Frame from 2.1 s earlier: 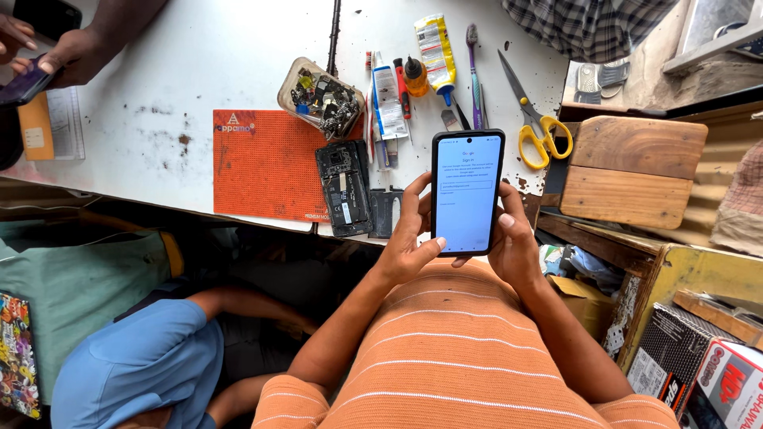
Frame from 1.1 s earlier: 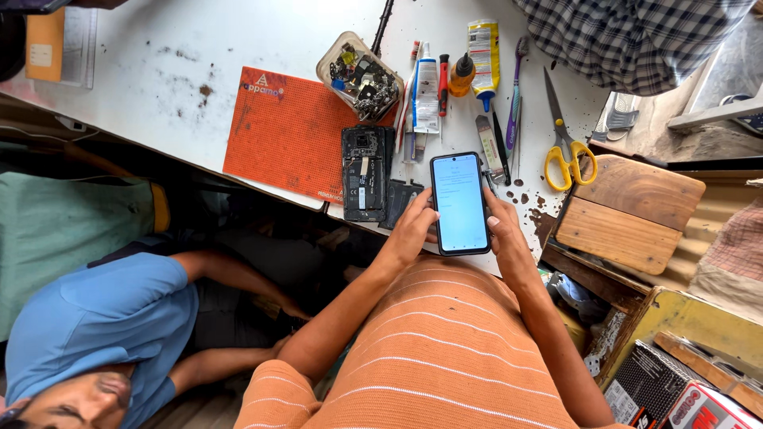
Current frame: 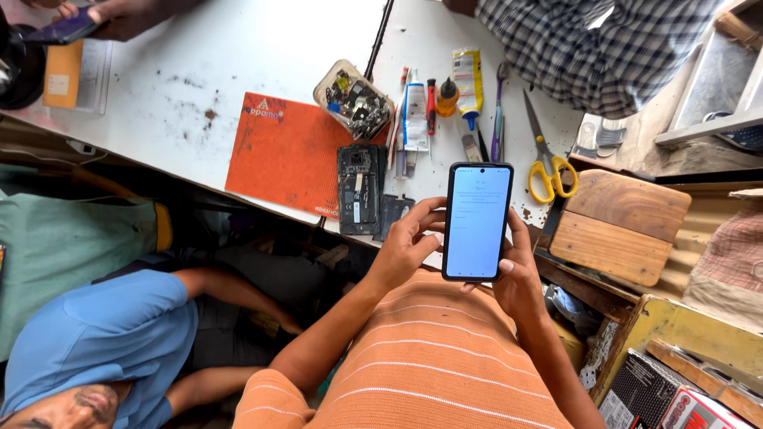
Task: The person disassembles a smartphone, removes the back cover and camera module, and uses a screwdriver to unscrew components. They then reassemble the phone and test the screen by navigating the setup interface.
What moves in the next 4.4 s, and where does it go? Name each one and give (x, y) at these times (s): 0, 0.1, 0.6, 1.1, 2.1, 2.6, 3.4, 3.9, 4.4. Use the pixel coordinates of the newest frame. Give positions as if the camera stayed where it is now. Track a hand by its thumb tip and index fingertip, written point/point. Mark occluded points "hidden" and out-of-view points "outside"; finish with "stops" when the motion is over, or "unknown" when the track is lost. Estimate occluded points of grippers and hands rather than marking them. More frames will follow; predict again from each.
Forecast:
black smartphone with lit screen: (477, 222) (479, 219) (478, 220) (470, 217) (471, 210) (472, 214) (468, 203) (471, 202) (476, 201)
left hand: (436, 239)/(449, 202) (436, 237)/(452, 199) (436, 235)/(452, 201) (440, 213)/(445, 198) (444, 193)/(447, 189) (444, 198)/(452, 192) (439, 250)/(439, 173) (438, 243)/(442, 171) (446, 244)/(445, 170)
right hand: (504, 263)/(504, 205) (503, 259)/(506, 202) (502, 260)/(506, 202) (494, 259)/(501, 202) (494, 251)/(501, 194) (496, 257)/(504, 198) (489, 257)/(502, 188) (480, 245)/(504, 186) (471, 237)/(505, 187)

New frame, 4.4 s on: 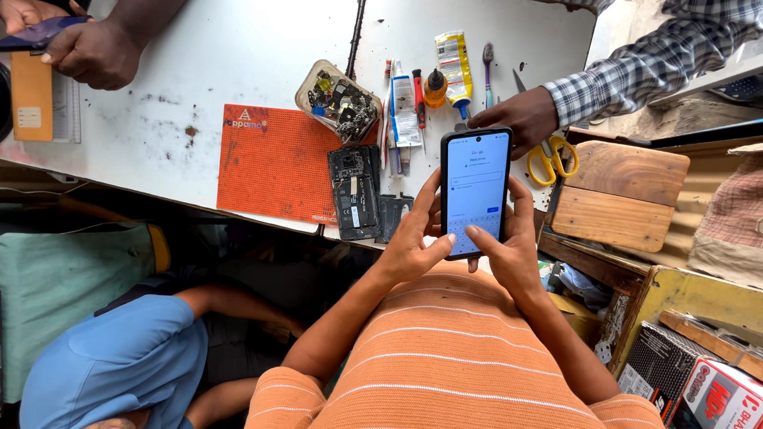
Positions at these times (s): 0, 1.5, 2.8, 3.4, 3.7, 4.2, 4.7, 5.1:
black smartphone with lit screen: (476, 192) (474, 194) (464, 199) (449, 210) (445, 204) stops
left hand: (449, 240)/(441, 164) (442, 239)/(438, 166) (437, 235)/(433, 169) (431, 213)/(426, 189) (432, 215)/(423, 194) (378, 196)/(341, 170) (368, 217)/(332, 204) (355, 214)/(331, 203)
right hand: (474, 230)/(504, 174) (491, 243)/(504, 174) (505, 220)/(483, 185) (483, 214)/(470, 189) (486, 218)/(477, 195) (499, 238)/(490, 211) (483, 241)/(474, 222) (388, 239)/(385, 206)

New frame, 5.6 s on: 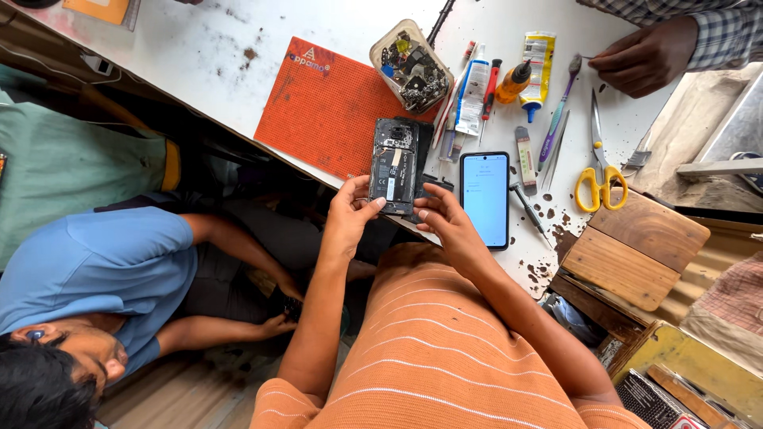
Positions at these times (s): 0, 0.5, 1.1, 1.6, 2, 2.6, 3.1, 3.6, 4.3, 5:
opened phone with exposed battery: (395, 167) (413, 173) (428, 171) (452, 173) (452, 174) (444, 182) (384, 189) (382, 200) (401, 246) (418, 255)
left hand: (385, 197)/(377, 174) (395, 221)/(388, 190) (422, 230)/(411, 185) (441, 237)/(426, 190) (443, 237)/(429, 195) (444, 251)/(425, 201) (369, 250)/(364, 205) (327, 193)/(330, 174) (391, 201)/(399, 197) (395, 214)/(413, 201)
right hand: (425, 213)/(424, 187) (443, 217)/(440, 208) (477, 224)/(476, 205) (480, 233)/(478, 216) (483, 239)/(482, 217) (474, 245)/(471, 222) (496, 217)/(489, 206) (509, 243)/(510, 229) (516, 252)/(515, 242) (519, 249)/(516, 239)

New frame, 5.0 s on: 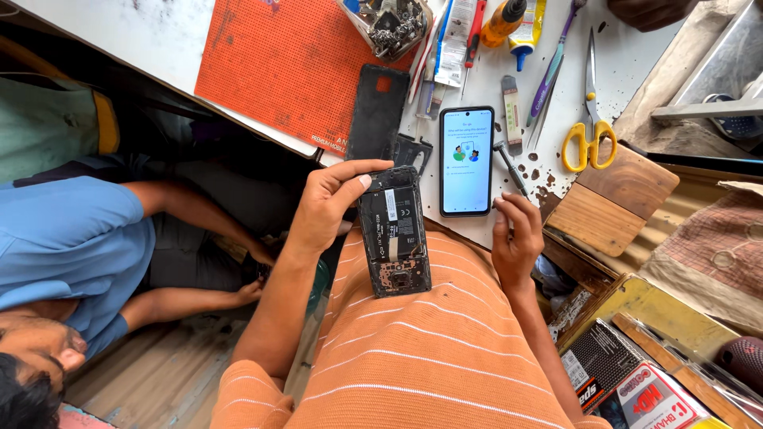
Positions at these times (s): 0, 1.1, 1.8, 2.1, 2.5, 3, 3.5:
opened phone with exposed battery: (395, 231) (388, 231) (360, 233) (372, 231) (378, 231) (379, 231) (387, 229)
slim gray metal screwdriver: (514, 173) (545, 177) (529, 192) (436, 158) (421, 150) (514, 192) (537, 196)
left hand: (368, 181)/(388, 165) (362, 187)/(372, 171) (335, 185)/(347, 164) (347, 182)/(364, 162) (345, 185)/(370, 162) (349, 185)/(370, 163) (358, 178)/(380, 159)
right hand: (500, 210)/(497, 200) (533, 186)/(546, 171) (522, 188)/(564, 181) (437, 165)/(445, 157) (423, 155)/(432, 151) (491, 193)/(496, 187) (512, 186)/(515, 184)

